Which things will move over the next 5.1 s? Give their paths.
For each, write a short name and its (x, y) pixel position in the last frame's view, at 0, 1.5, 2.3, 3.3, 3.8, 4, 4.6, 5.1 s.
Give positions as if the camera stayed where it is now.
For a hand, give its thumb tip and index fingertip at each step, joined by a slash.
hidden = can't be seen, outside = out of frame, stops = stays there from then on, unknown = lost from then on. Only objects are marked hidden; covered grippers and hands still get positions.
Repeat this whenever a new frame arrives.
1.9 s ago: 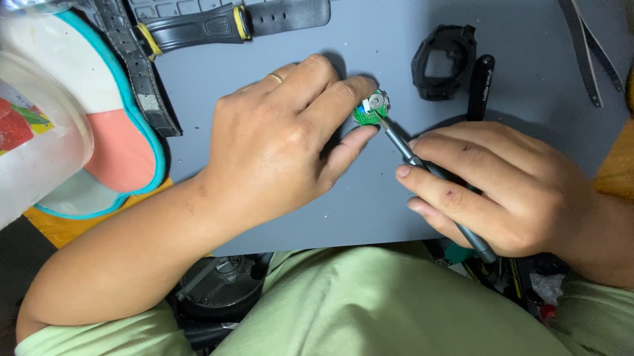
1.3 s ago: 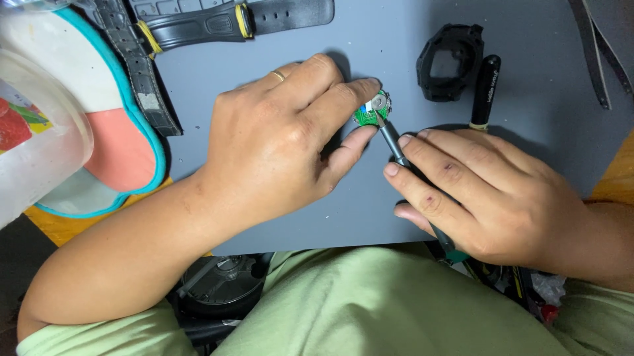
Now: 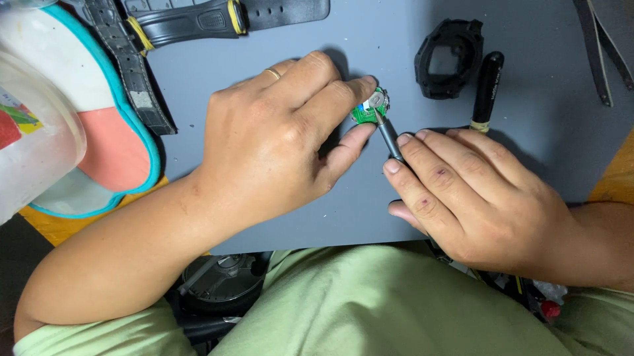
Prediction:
round green watch circuit module: (371, 106) (373, 103) (370, 107) (374, 105) (375, 105) (375, 106) (374, 116) (363, 140)
gray precision screwdriver: (411, 178) (412, 177) (413, 177) (415, 176) (416, 176) (417, 177) (579, 142) (553, 101)
left hand: (367, 114)/(365, 87) (369, 114)/(366, 104) (367, 113)/(367, 85) (368, 114)/(368, 102) (372, 114)/(368, 103) (371, 114)/(368, 100) (371, 123)/(370, 117) (366, 177)/(365, 96)
right hand: (388, 213)/(392, 163) (401, 179)/(400, 160) (412, 186)/(403, 164) (414, 186)/(402, 161) (417, 183)/(405, 161) (416, 184)/(407, 165) (549, 166)/(547, 138) (585, 118)/(531, 91)

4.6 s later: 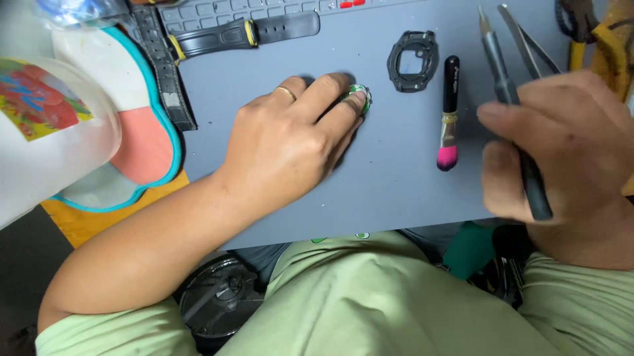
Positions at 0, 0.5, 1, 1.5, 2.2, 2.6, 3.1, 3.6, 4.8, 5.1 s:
round green watch circuit module: (359, 99) (351, 118) (346, 105) (345, 106) (346, 90) (342, 94) (353, 92) (364, 100) (426, 76) (422, 88)
gray precision screwdriver: (512, 112) (482, 67) (494, 46) (476, 39) stops
black watch case: (413, 61) (413, 61) (413, 61) (413, 61) (413, 61) (413, 61) (413, 61) (413, 61) (413, 61) (371, 90)
left hand: (357, 104)/(355, 100) (356, 152)/(351, 81) (357, 127)/(342, 88) (349, 130)/(349, 90) (354, 115)/(346, 71) (352, 122)/(347, 68) (355, 118)/(340, 36) (355, 123)/(348, 40) (344, 127)/(356, 67) (373, 137)/(357, 57)
right hand: (497, 135)/(491, 113) (509, 90)/(468, 72) (522, 84)/(484, 76) (524, 62)/(514, 47) (412, 118)/outside (374, 131)/(353, 31) (370, 119)/(404, 48) (371, 124)/(373, 83) (391, 107)/(443, 50) (382, 118)/(446, 60)

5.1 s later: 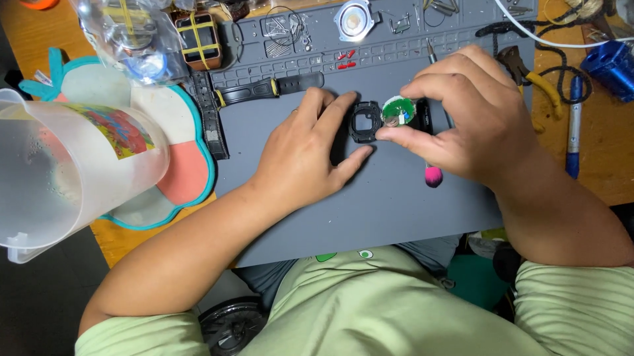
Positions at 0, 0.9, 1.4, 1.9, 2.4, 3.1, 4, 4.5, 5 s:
round green watch circuit module: (397, 112) (395, 113) (372, 127) (370, 119) (366, 117) (365, 117) (365, 117) (362, 118) (359, 120)
black watch case: (366, 122) (359, 110) (352, 117) (351, 113) (351, 109) (352, 109) (352, 111) (352, 111) (349, 115)
left hand: (368, 151)/(353, 96) (365, 146)/(348, 92) (366, 151)/(355, 91) (346, 152)/(354, 85) (352, 155)/(353, 83) (353, 157)/(354, 85) (352, 156)/(355, 87) (353, 154)/(354, 85) (346, 131)/(357, 85)
right hand: (372, 134)/(410, 92) (375, 131)/(407, 91) (357, 144)/(380, 109) (355, 130)/(377, 100) (356, 128)/(374, 98) (354, 129)/(374, 99) (358, 125)/(373, 99) (359, 129)/(371, 103) (373, 116)/(369, 103)

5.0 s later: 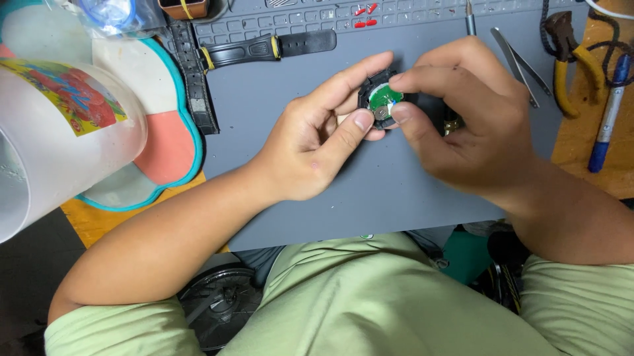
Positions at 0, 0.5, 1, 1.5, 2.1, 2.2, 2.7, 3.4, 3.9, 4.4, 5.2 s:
round green watch circuit module: (384, 102) (382, 103) (387, 115) (384, 106) (391, 93) (392, 93) (393, 94) (396, 99) stops
black watch case: (381, 99) (382, 100) (389, 111) (384, 103) (386, 92) (386, 92) (388, 92) (390, 97) (390, 96) (389, 94) (391, 99)
left hand: (368, 115)/(385, 56) (366, 113)/(386, 59) (371, 125)/(394, 67) (366, 118)/(388, 61) (363, 118)/(378, 64) (366, 119)/(376, 66) (371, 123)/(378, 72) (375, 126)/(382, 79) (373, 124)/(380, 75) (373, 122)/(382, 73) (375, 125)/(385, 78)
right hand: (403, 98)/(400, 80) (410, 103)/(415, 76) (406, 112)/(414, 86) (409, 103)/(423, 67) (392, 114)/(411, 79) (392, 114)/(411, 79) (397, 113)/(404, 79) (396, 123)/(405, 85) (394, 120)/(408, 82) (394, 117)/(408, 80) (397, 122)/(409, 85)

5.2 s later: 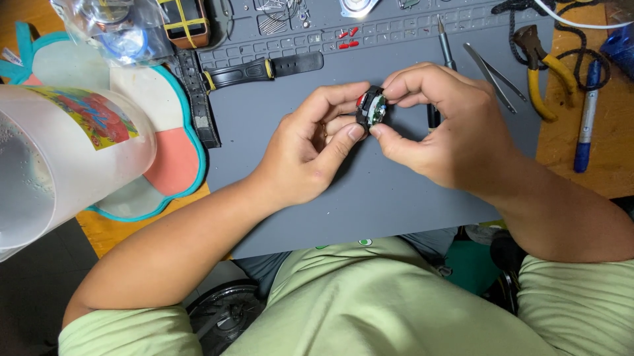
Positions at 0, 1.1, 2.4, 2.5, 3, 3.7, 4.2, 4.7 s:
round green watch circuit module: (376, 110) (378, 110) (359, 124) (359, 123) (353, 126) stops
gray precision screwdriver: (452, 71) (452, 71) (452, 71) (452, 71) (452, 71) (451, 75) (479, 62) (506, 123)
black watch case: (371, 108) (372, 108) (354, 121) (354, 120) (351, 123) (347, 123) stops
left hand: (358, 131)/(365, 90) (358, 133)/(366, 92) (356, 139)/(372, 94) (356, 137)/(366, 88) (358, 138)/(366, 91) (357, 128)/(368, 109) (356, 131)/(369, 105) (357, 131)/(370, 102)
right hand: (379, 128)/(385, 95) (380, 127)/(389, 97) (364, 130)/(373, 115) (367, 129)/(374, 113) (367, 124)/(364, 117) (447, 67)/(457, 50) (504, 28)/(477, 28) (420, 125)/(409, 101)

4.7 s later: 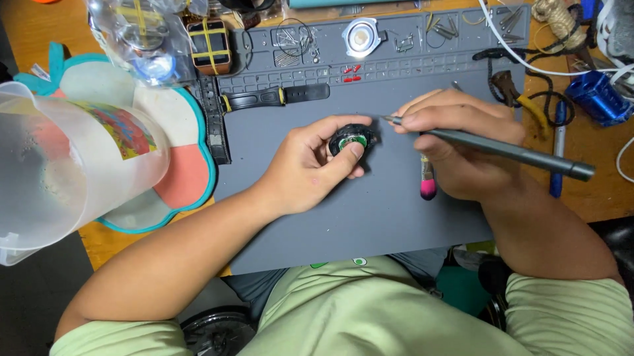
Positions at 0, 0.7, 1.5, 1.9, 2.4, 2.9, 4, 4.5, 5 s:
round green watch circuit module: (353, 143) (355, 147) (356, 147) (355, 148) (347, 149) (355, 139) (348, 166) (340, 160) (340, 160)
gray precision screwdriver: (487, 145) (446, 162) (453, 154) (440, 169) (454, 168) (474, 125) (455, 134) (436, 120) (436, 123)
black watch case: (351, 141) (354, 144) (355, 146) (353, 148) (347, 148) (354, 138) (348, 164) (341, 160) (341, 160)
left hand: (361, 149)/(371, 125) (359, 150)/(369, 122) (359, 148)/(370, 129) (359, 147)/(369, 131) (357, 144)/(368, 137) (354, 138)/(371, 120) (371, 223)/(371, 190) outside outside
right hand: (417, 144)/(408, 124) (386, 153)/(380, 140) (394, 149)/(384, 139) (385, 158)/(377, 146) (392, 155)/(386, 145) (437, 93)/(428, 91) (423, 116)/(417, 109) (408, 105)/(404, 95) (407, 107)/(402, 97)

